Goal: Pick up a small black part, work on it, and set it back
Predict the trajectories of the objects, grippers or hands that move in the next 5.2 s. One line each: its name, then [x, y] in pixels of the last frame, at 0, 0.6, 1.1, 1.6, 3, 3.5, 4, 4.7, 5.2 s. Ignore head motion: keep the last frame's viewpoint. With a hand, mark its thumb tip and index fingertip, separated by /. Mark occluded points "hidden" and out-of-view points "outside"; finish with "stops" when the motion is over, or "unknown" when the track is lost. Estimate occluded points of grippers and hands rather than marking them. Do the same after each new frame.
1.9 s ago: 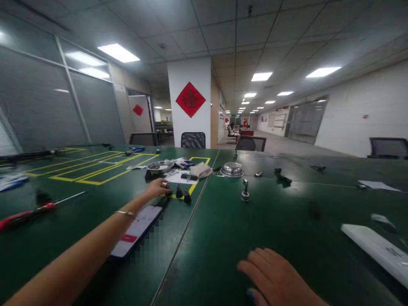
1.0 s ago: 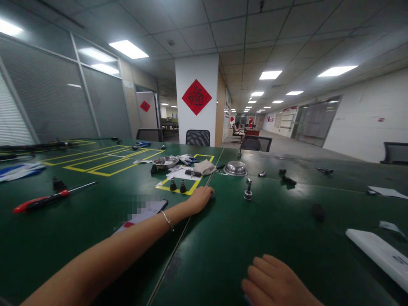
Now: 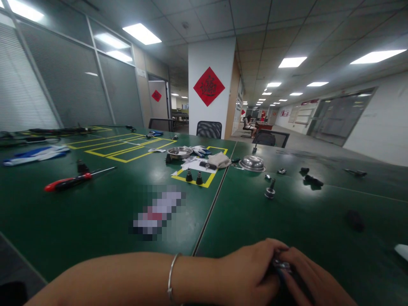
small black knob-shaped part: [280, 267] [270, 260] [264, 256] stops
left hand: [278, 288]/[291, 255] [282, 286]/[280, 237] [285, 287]/[268, 217] [285, 290]/[271, 229] [286, 300]/[275, 243] [288, 299]/[276, 246] [287, 299]/[277, 249] stops
right hand: [292, 269]/[277, 263] [297, 273]/[281, 274] [290, 267]/[275, 268] [297, 272]/[273, 261] [288, 272]/[268, 261] [293, 274]/[268, 259] [290, 276]/[270, 268] stops

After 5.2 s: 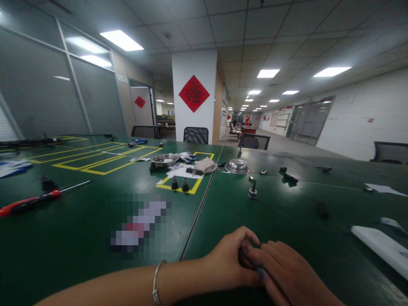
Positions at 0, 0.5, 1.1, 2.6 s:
left hand: [268, 292]/[259, 249] [268, 294]/[259, 251] [267, 292]/[259, 253] [267, 293]/[260, 237]
right hand: [267, 269]/[251, 264] [265, 266]/[251, 264] [267, 269]/[251, 264] [257, 265]/[249, 250]

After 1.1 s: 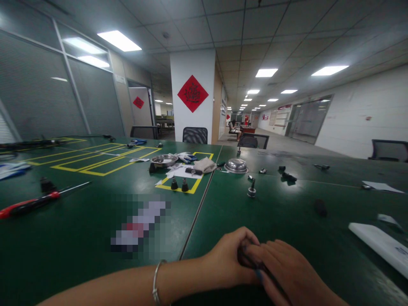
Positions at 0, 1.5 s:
left hand: [266, 289]/[258, 251] [266, 290]/[258, 236]
right hand: [265, 267]/[250, 262] [256, 263]/[248, 249]

